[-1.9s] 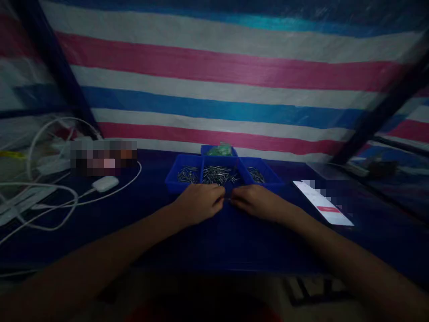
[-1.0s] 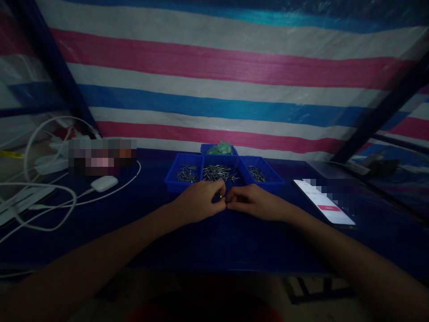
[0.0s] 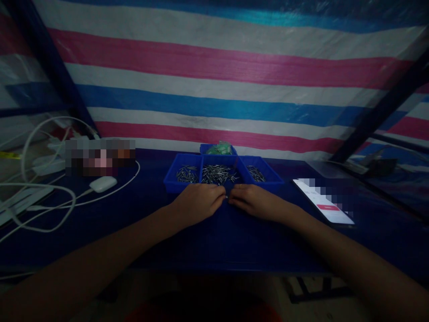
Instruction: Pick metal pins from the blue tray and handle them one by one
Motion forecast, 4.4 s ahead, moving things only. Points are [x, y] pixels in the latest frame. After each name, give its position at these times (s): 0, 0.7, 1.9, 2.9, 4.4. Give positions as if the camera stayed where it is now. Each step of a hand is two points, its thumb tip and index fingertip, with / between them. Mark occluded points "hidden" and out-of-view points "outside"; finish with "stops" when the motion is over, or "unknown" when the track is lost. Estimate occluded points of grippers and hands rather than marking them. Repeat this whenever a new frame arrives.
left hand: [224, 198]/[223, 198] [219, 200]/[215, 203] [223, 202]/[219, 202] [218, 199]/[214, 201] [218, 201]/[214, 202]

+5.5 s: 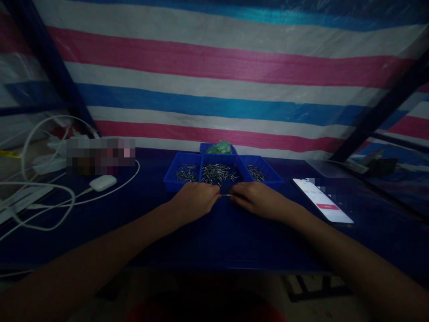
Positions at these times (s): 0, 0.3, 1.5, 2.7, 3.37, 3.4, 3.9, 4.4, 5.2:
left hand: [220, 195]/[214, 198] [221, 197]/[214, 199] [222, 199]/[221, 196] [221, 204]/[223, 203] [218, 200]/[216, 203] [218, 200]/[215, 203] [217, 202]/[215, 201] [218, 198]/[214, 200] [216, 200]/[214, 201]

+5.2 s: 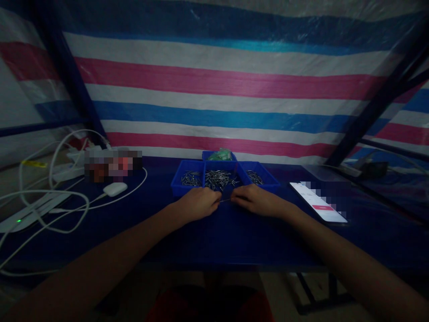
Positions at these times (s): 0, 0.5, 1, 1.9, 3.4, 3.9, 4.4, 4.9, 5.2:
thin metal pin: [225, 200] [229, 194] [226, 191] [226, 199] stops
left hand: [219, 202]/[217, 203] [224, 193]/[220, 198] [225, 197]/[223, 195] [224, 203]/[221, 201] [221, 201]/[218, 201] [221, 202]/[218, 201] [221, 201]/[219, 201] [227, 201]/[226, 201] [224, 198]/[221, 200]

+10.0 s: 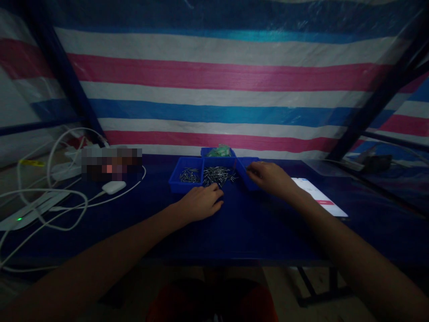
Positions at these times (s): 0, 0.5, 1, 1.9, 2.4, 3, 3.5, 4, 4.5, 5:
left hand: [223, 202]/[222, 197] [225, 203]/[226, 195] [228, 201]/[228, 190] [228, 200]/[221, 192] [227, 201]/[219, 196] [221, 199]/[225, 198] [222, 196]/[218, 198] [229, 196]/[229, 193] [223, 198]/[221, 197] [225, 197]/[221, 197]
right hand: [248, 173]/[247, 174] [235, 199]/[231, 199] [235, 200]/[231, 199] [235, 200]/[230, 199] [235, 200]/[230, 200] [233, 199]/[234, 201] [234, 194]/[237, 200] [230, 198]/[229, 201] [232, 196]/[231, 199] [233, 194]/[233, 199]

